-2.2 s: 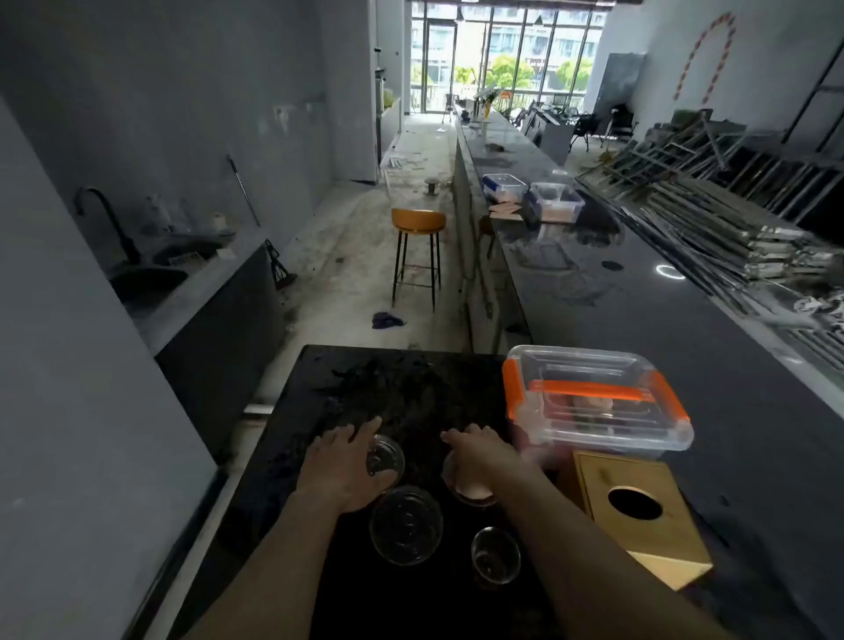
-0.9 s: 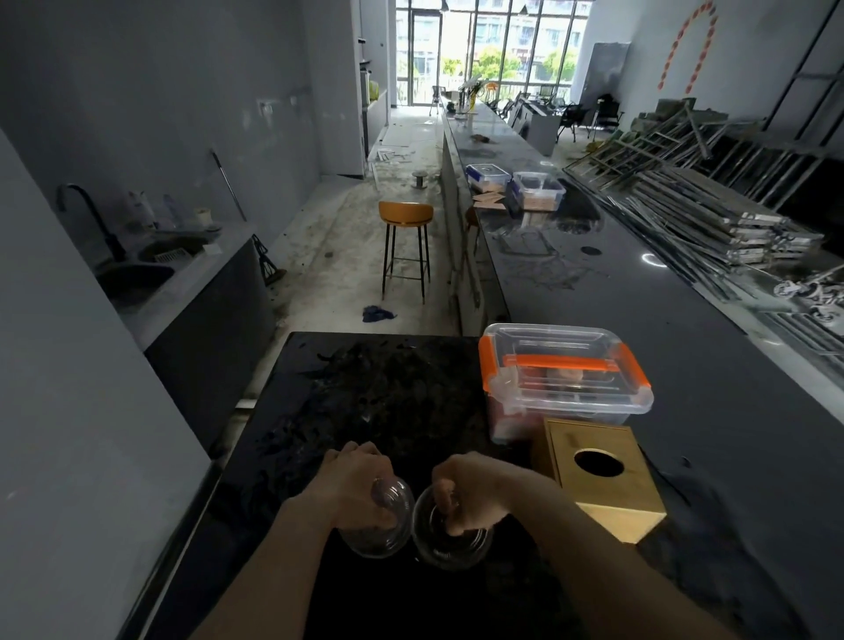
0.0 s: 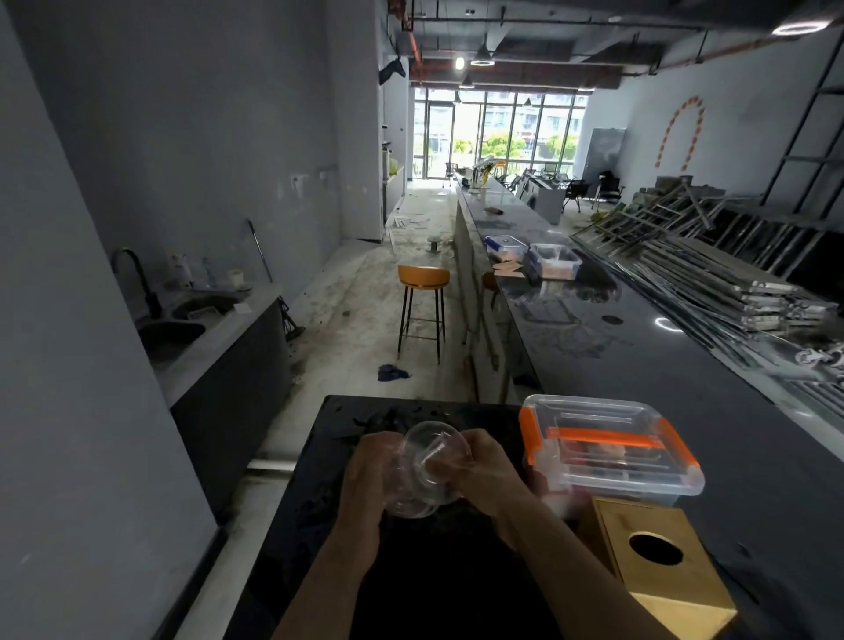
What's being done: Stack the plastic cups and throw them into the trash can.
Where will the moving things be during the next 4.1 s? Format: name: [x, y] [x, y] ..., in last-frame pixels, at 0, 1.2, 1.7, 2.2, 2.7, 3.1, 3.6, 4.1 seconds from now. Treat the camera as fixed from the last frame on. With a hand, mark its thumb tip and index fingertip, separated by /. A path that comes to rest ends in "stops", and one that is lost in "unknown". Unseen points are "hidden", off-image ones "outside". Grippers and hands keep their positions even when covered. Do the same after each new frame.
clear plastic cup: [434, 459] outside outside outside outside outside hidden hidden
left hand: [397, 445]/[408, 442] outside outside outside outside outside outside outside
right hand: [426, 466]/[445, 446] outside outside outside outside outside outside outside

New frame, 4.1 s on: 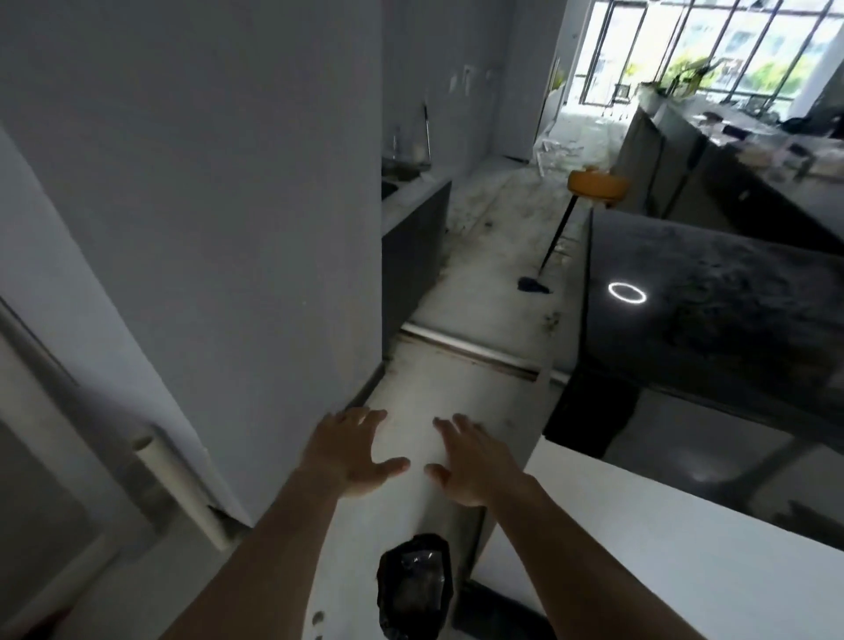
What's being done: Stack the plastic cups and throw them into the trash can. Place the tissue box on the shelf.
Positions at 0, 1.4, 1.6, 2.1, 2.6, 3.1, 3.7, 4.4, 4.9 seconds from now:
wooden tissue box: outside outside outside outside outside [679, 414] hidden hidden hidden
left hand: [409, 458]/[383, 407] outside outside outside outside [534, 396]/[527, 406] unknown
right hand: [426, 463]/[436, 412] outside outside outside outside [708, 332]/[683, 343] unknown

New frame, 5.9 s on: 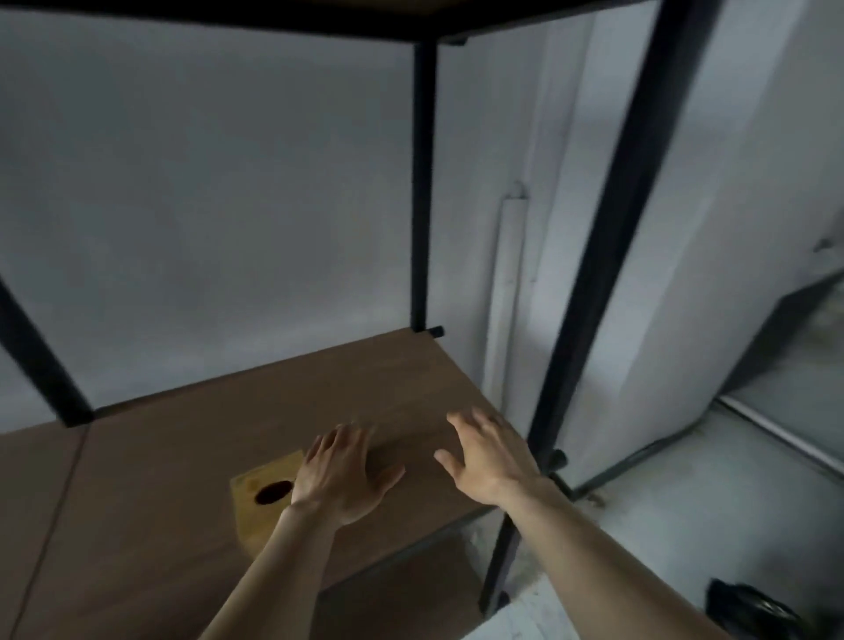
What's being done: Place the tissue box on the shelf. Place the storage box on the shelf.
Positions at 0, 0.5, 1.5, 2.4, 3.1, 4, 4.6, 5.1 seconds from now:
clear storage box with orange handle: outside outside outside outside outside outside outside [732, 525]
left hand: [403, 460]/[373, 419] outside unknown
right hand: [437, 448]/[450, 407] outside unknown

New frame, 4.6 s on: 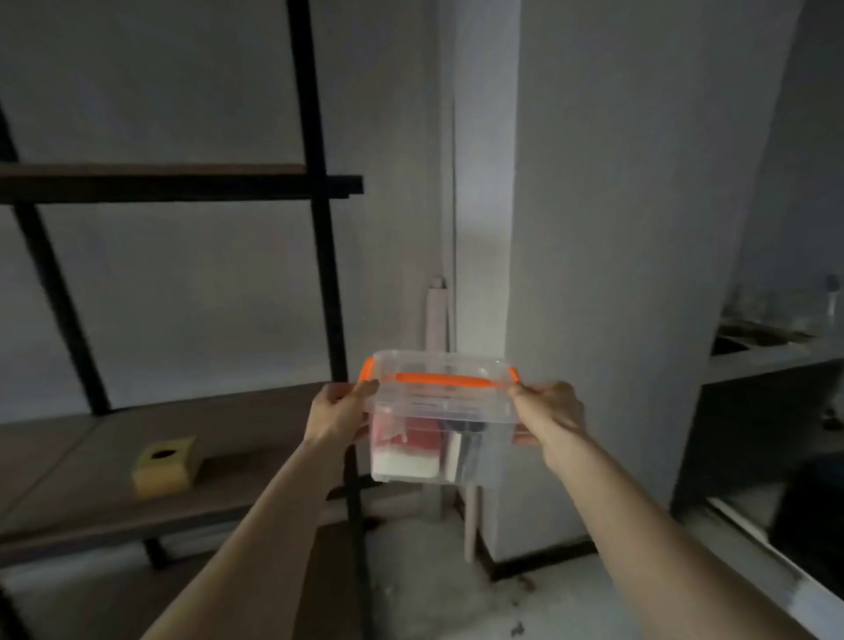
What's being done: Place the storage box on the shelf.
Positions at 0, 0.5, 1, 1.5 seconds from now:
clear storage box with orange handle: [438, 416] [252, 430] [218, 416] [239, 426]
left hand: [375, 382]/[365, 388] [174, 407]/[165, 416] [158, 400]/[155, 408] [194, 424]/[195, 425]
right hand: [503, 376]/[509, 404] [301, 386]/[308, 405] [257, 389]/[258, 396] [269, 407]/[269, 405]

